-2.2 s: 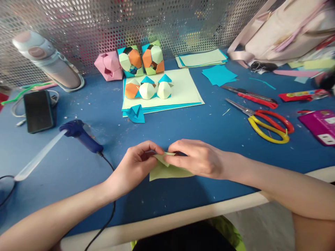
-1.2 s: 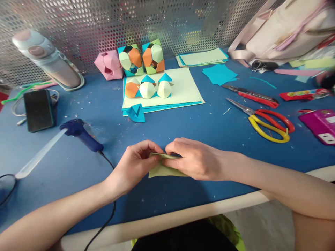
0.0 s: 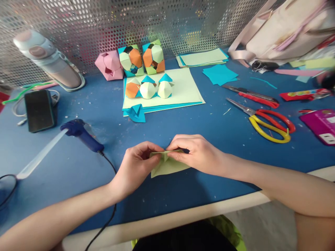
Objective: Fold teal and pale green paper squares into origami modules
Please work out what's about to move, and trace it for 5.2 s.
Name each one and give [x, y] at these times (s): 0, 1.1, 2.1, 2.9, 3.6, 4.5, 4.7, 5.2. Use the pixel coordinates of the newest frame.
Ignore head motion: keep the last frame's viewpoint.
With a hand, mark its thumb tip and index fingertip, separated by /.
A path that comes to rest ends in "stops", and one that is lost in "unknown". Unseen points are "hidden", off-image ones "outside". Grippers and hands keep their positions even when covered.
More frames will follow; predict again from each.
pale green origami paper: [167, 164] [171, 166] [170, 169] [170, 169] [171, 171] [173, 175] [173, 179] [169, 162]
left hand: [163, 155]/[163, 155] [167, 155]/[170, 155] [167, 160]/[171, 163] [165, 159]/[167, 164] [171, 162]/[164, 166] [167, 161]/[167, 168] [170, 166]/[165, 171] [167, 154]/[158, 159]
right hand: [168, 153]/[169, 156] [172, 152]/[171, 159] [174, 156]/[173, 162] [176, 155]/[170, 159] [173, 156]/[169, 159] [176, 160]/[168, 159] [176, 164]/[167, 163] [172, 153]/[167, 140]

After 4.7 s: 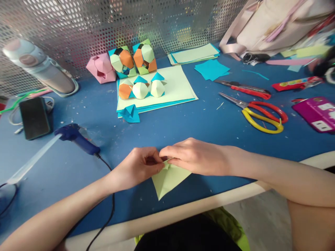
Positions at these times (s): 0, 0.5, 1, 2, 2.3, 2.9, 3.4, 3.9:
pale green origami paper: [167, 176] [162, 160] [163, 160] [162, 150] [163, 156] [161, 156] [162, 157] [160, 159]
left hand: [164, 164]/[160, 169] [161, 152]/[153, 157] [160, 151]/[153, 156] [154, 149]/[147, 154] [154, 149]/[146, 155] [153, 148]/[145, 154] [157, 148]/[148, 153] [157, 147]/[154, 152]
right hand: [170, 161]/[161, 161] [165, 151]/[159, 138] [164, 147]/[157, 140] [163, 142]/[161, 135] [165, 142]/[164, 147] [164, 149]/[161, 151] [164, 151]/[162, 154] [165, 156]/[164, 155]

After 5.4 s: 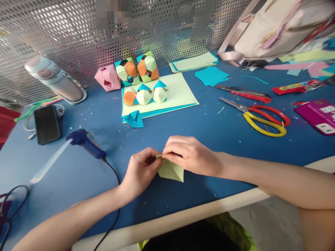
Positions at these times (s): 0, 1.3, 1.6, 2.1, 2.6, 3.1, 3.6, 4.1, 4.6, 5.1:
pale green origami paper: [170, 168] [164, 154] [161, 151] [160, 153] [161, 161] [161, 160] [161, 160] [161, 157] [158, 154] [160, 156]
left hand: [162, 158]/[162, 164] [156, 149]/[150, 156] [157, 150]/[156, 145] [163, 154]/[163, 151] [166, 155]/[168, 158] [155, 151]/[167, 149] [158, 150]/[167, 150] [157, 151]/[164, 149] [155, 148]/[160, 146] [158, 150]/[164, 148]
right hand: [164, 156]/[164, 159] [166, 159]/[158, 139] [169, 152]/[159, 137] [166, 149]/[161, 138] [168, 151]/[164, 157] [169, 154]/[165, 160] [169, 153]/[165, 160] [166, 149]/[163, 148] [166, 153]/[165, 148] [166, 157]/[166, 151]

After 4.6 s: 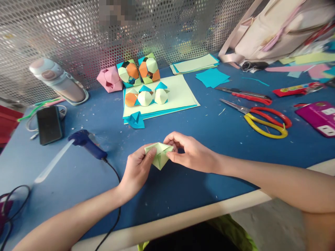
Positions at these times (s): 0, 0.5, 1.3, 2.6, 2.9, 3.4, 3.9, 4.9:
pale green origami paper: [160, 155] [162, 157] [161, 156] [163, 162] [164, 164] [164, 164] [165, 161] [169, 161]
left hand: [156, 149]/[161, 147] [160, 151]/[165, 149] [158, 150]/[163, 149] [164, 157]/[168, 156] [165, 156]/[167, 159] [164, 155]/[166, 157] [161, 153]/[168, 150] [161, 154]/[167, 147]
right hand: [167, 154]/[166, 149] [168, 158]/[168, 152] [167, 146]/[167, 153] [170, 153]/[174, 160] [169, 152]/[173, 159] [169, 152]/[170, 158] [171, 150]/[174, 158] [167, 151]/[165, 156]

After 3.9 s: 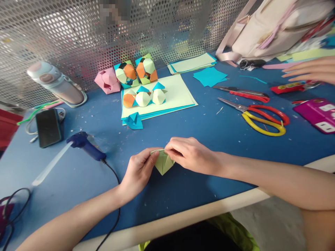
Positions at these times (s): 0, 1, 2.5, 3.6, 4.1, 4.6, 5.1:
pale green origami paper: [163, 162] [166, 162] [167, 167] [167, 164] [166, 161] [168, 154] [166, 152]
left hand: [159, 154]/[166, 150] [159, 155]/[165, 147] [158, 156]/[159, 160] [160, 154]/[161, 156] [156, 152]/[157, 155] [161, 152]/[158, 150] [159, 149]/[155, 152]
right hand: [168, 151]/[172, 158] [165, 151]/[163, 156] [163, 155]/[162, 158] [167, 153]/[167, 159] [165, 150]/[164, 155] [170, 147]/[168, 145] [165, 154]/[164, 145]

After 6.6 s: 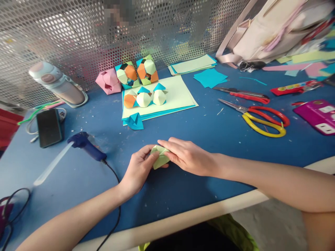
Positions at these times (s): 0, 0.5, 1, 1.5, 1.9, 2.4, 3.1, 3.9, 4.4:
pale green origami paper: [161, 156] [160, 155] [159, 156] [163, 160] [164, 161] [165, 165] [164, 160] [166, 159] [150, 141]
left hand: [160, 151]/[164, 149] [158, 149]/[161, 149] [159, 150]/[161, 153] [162, 153]/[161, 159] [159, 151]/[163, 153] [160, 151]/[161, 160] [163, 153]/[165, 157] [167, 158]/[167, 149] [146, 140]/[146, 146]
right hand: [166, 154]/[157, 144] [167, 146]/[163, 151] [166, 153]/[164, 156] [165, 151]/[167, 157] [167, 151]/[169, 158] [166, 153]/[172, 161] [168, 152]/[172, 159] [168, 150]/[172, 156] [150, 139]/[152, 138]

